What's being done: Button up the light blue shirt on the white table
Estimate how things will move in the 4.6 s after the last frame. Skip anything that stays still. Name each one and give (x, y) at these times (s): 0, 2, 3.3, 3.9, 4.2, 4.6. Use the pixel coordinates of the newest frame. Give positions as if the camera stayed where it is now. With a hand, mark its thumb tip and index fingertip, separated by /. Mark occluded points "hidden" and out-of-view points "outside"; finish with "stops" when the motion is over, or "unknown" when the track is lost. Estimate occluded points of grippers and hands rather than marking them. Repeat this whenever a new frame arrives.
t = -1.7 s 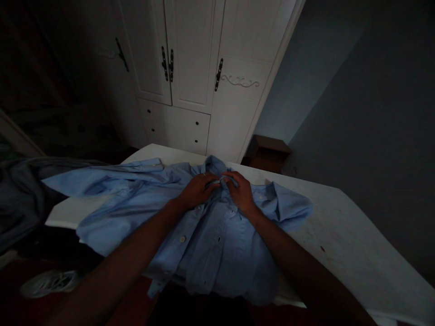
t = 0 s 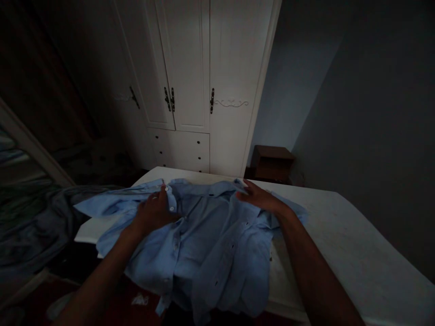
light blue shirt: (200, 237) (190, 192) (147, 199) stops
left hand: (180, 212)/(166, 188) (172, 155)/(174, 155) (169, 234)/(179, 228) (213, 245)/(221, 246) (213, 241)/(219, 244) (212, 238)/(214, 241)

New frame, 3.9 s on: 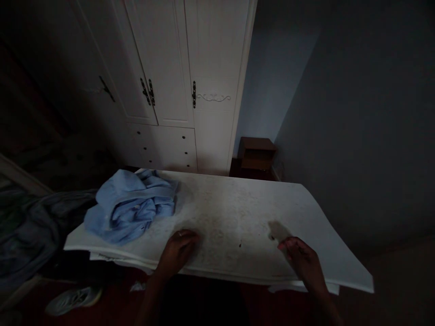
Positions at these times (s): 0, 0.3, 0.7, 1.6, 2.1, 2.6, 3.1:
left hand: (193, 241)/(200, 241) (192, 238)/(199, 239) (192, 236)/(194, 238) (189, 240)/(194, 240) (190, 241)/(195, 241) (171, 245)/(176, 244) (117, 229)/(98, 219)
right hand: (287, 240)/(281, 249) (287, 234)/(283, 246) (277, 231)/(276, 239) (274, 231)/(275, 239) (272, 232)/(276, 239) (256, 226)/(258, 228) (173, 219)/(178, 206)

